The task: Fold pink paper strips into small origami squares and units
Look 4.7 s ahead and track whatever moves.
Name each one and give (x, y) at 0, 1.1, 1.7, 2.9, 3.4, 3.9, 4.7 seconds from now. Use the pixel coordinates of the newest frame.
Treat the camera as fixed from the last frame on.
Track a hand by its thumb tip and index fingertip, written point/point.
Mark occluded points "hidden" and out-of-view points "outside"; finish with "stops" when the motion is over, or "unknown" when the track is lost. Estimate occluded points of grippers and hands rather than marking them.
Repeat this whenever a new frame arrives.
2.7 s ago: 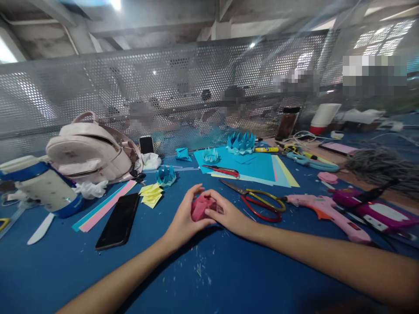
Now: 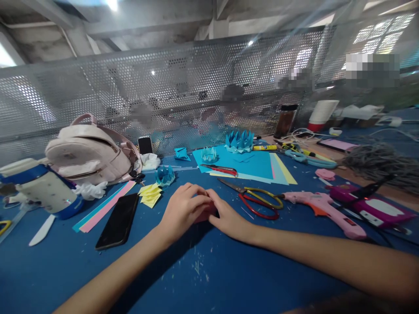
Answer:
stack of pink paper squares: (205, 213) (203, 207) (208, 207) (198, 206) (201, 206) (191, 177) (191, 176)
left hand: (208, 202)/(213, 202) (210, 215)/(201, 183) (211, 217)/(217, 193) (202, 208)/(199, 204) (198, 203)/(197, 206) (192, 172)/(191, 168) (190, 172)/(189, 166)
right hand: (208, 215)/(200, 201) (209, 210)/(198, 198) (204, 210)/(201, 195) (206, 204)/(200, 202) (206, 207)/(201, 198) (211, 206)/(205, 195) (212, 208)/(203, 202)

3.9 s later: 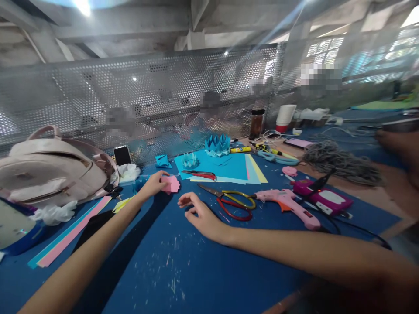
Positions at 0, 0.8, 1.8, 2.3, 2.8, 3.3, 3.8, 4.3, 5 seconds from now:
single pink paper square: hidden hidden (167, 215) (171, 243) (179, 247) (175, 244) stops
left hand: (171, 180)/(171, 175) (170, 180)/(169, 174) (171, 209)/(170, 214) (168, 241)/(171, 233) (172, 243)/(173, 242) (160, 247)/(173, 245) (162, 252)/(175, 254) (163, 254)/(175, 256) (166, 251)/(173, 258)
right hand: (187, 213)/(180, 203) (187, 216)/(177, 211) (178, 211)/(178, 203) (182, 232)/(176, 234) (184, 238)/(182, 238) (184, 247)/(177, 246) (182, 247)/(176, 247) (182, 246)/(178, 250) (184, 252)/(180, 248)

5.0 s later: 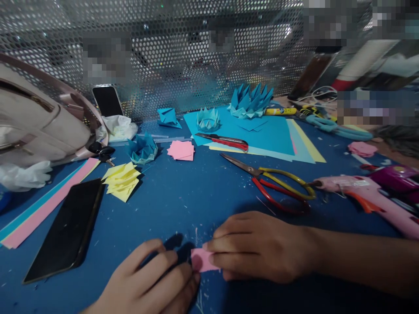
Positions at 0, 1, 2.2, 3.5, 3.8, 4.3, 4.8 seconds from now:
single pink paper square: (205, 259) (214, 267) (215, 269) (213, 267) (215, 268) (216, 270) (214, 271)
left hand: (192, 271)/(202, 274) (185, 280)/(202, 267) (192, 293)/(215, 273) (201, 299)/(232, 283) (202, 306)/(232, 283) (200, 313)/(232, 285) (191, 302)/(232, 287)
right hand: (226, 278)/(213, 261) (220, 274)/(199, 256) (219, 277)/(202, 263) (222, 280)/(211, 259) (227, 283)/(232, 267) (247, 298)/(264, 290) (218, 281)/(204, 249)

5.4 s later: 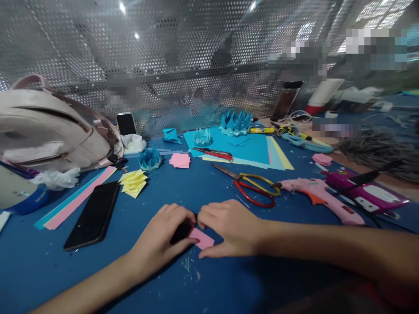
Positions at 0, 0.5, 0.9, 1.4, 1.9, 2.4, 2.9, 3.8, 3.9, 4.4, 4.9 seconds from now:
single pink paper square: (202, 239) (202, 238) (201, 226) (199, 227) (201, 232) (201, 235) stops
left hand: (198, 239)/(195, 227) (205, 248)/(202, 227) (204, 234)/(196, 221) (199, 224)/(200, 225) (191, 227)/(199, 218) (188, 233)/(197, 232) (187, 244)/(198, 241) (190, 245)/(200, 240) (192, 245)/(202, 241) (191, 253)/(203, 239) (182, 255)/(205, 243)
right hand: (198, 255)/(205, 227) (208, 252)/(207, 232) (206, 225)/(210, 227) (207, 227)/(208, 230) (207, 224)/(213, 225) (207, 228)/(202, 231) (209, 238)/(203, 235) (212, 242)/(204, 237) (212, 243)/(205, 238) (204, 244)/(198, 235) (209, 246)/(205, 232)

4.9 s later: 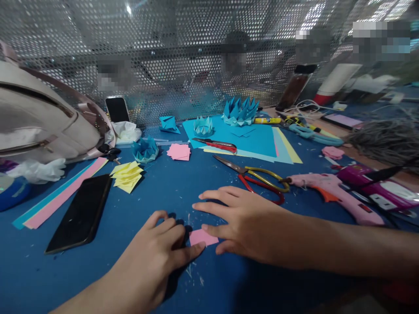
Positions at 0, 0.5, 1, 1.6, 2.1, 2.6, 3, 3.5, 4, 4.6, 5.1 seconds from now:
single pink paper square: (204, 238) (205, 240) (204, 229) (204, 237) (208, 240) stops
left hand: (183, 259)/(209, 246) (202, 255)/(204, 226) (202, 231)/(203, 220) (195, 225)/(196, 234) (197, 231)/(202, 230) (199, 251)/(212, 247) (204, 258)/(212, 254) (203, 262)/(218, 249) (191, 274)/(217, 252) (185, 272)/(214, 254) (185, 276)/(218, 258)
right hand: (214, 251)/(208, 233) (210, 261)/(210, 223) (205, 222)/(206, 220) (212, 225)/(209, 224) (210, 229)/(208, 231) (219, 238)/(214, 241) (219, 236)/(215, 242) (216, 248)/(208, 238) (222, 237)/(224, 231) (208, 265)/(191, 244) (224, 235)/(228, 232)

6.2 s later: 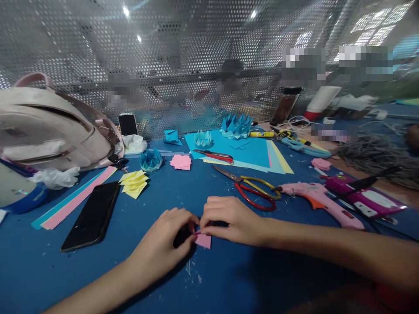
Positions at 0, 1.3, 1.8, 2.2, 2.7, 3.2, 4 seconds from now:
left hand: (194, 234)/(200, 234) (190, 226)/(192, 234) (188, 231)/(204, 235) (187, 249)/(198, 239) (188, 254)/(190, 247) (196, 263)/(205, 245) (194, 254)/(203, 237)
right hand: (202, 233)/(202, 232) (206, 226)/(201, 222) (211, 235)/(205, 234) (216, 235)/(222, 236) (207, 246)/(207, 229) (209, 221)/(212, 225) (204, 223)/(203, 223)

